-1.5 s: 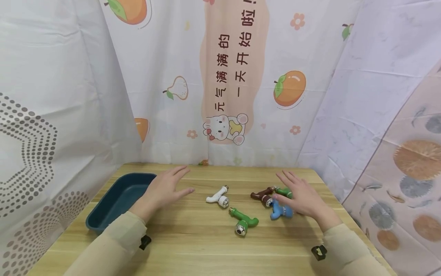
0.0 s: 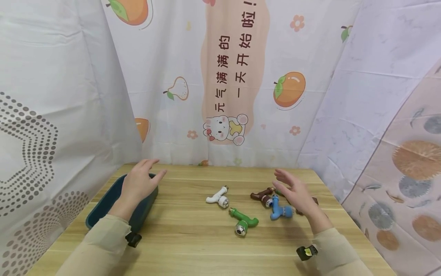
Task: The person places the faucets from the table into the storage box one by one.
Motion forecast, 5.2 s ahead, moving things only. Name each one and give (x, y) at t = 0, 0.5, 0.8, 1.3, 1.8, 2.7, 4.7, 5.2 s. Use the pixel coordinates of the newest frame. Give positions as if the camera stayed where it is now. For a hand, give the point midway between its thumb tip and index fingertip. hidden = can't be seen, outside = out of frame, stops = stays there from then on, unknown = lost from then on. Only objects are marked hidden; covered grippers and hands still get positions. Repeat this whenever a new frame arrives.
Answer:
left hand: (158, 167) (148, 169) (142, 170) (134, 172) (125, 174) (114, 182) unknown
right hand: (275, 177) (270, 176) (266, 176) (262, 177) (256, 178) (242, 182) (225, 188) (229, 186)

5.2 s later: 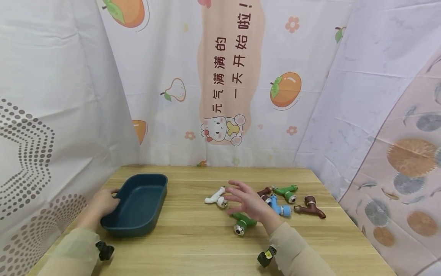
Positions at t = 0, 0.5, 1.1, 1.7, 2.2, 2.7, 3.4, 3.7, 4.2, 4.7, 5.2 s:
dark teal storage box: hidden (146, 202) (157, 203) (168, 204) (175, 204) (180, 206) (185, 208) stops
right hand: (227, 186) (231, 185) (234, 185) (241, 185) (250, 184) (257, 185) (264, 183) (266, 182) (264, 178) (260, 173) (251, 170)

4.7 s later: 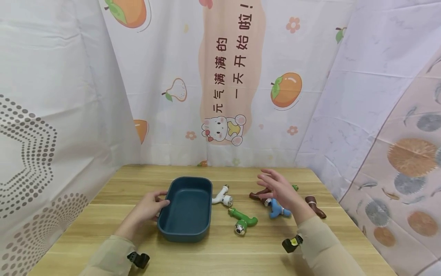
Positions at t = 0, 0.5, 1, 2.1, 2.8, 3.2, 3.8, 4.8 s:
right hand: (260, 173) (252, 169) (243, 170) (229, 180) (224, 187) (223, 192) (222, 198) (221, 201)

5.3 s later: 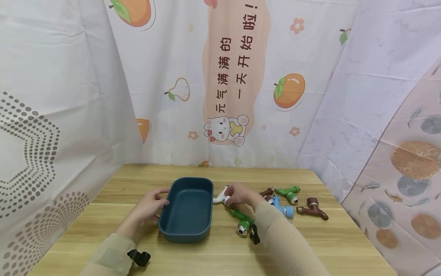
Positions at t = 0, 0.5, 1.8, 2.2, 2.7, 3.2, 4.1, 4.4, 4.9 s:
white faucet: (223, 197) (223, 197) (231, 185) (234, 182) (237, 183) (233, 183) (220, 179) (216, 178) (207, 177)
right hand: (224, 203) (225, 202) (233, 191) (237, 189) (240, 190) (236, 189) (222, 185) (218, 184) (209, 183)

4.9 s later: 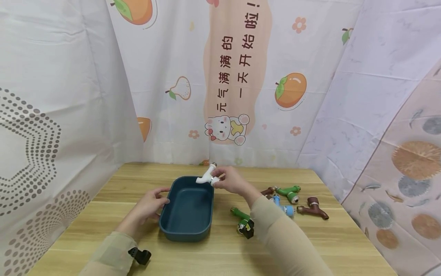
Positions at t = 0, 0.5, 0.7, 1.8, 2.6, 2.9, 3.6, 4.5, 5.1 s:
white faucet: (208, 176) (201, 179) (199, 180) (190, 194) (191, 199) stops
right hand: (210, 182) (203, 185) (201, 186) (193, 194) (201, 184) (207, 180) (221, 177) (237, 176) (247, 180)

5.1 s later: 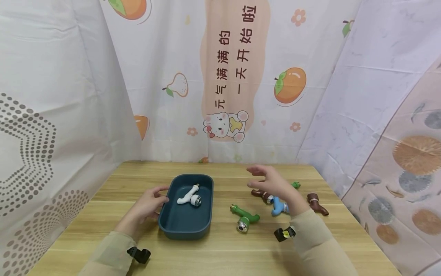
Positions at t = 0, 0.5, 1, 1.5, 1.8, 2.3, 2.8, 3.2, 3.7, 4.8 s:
right hand: (246, 178) (247, 184) (249, 189) (248, 195) (247, 199) (245, 206) (241, 211) (239, 213) (238, 216) (237, 218)

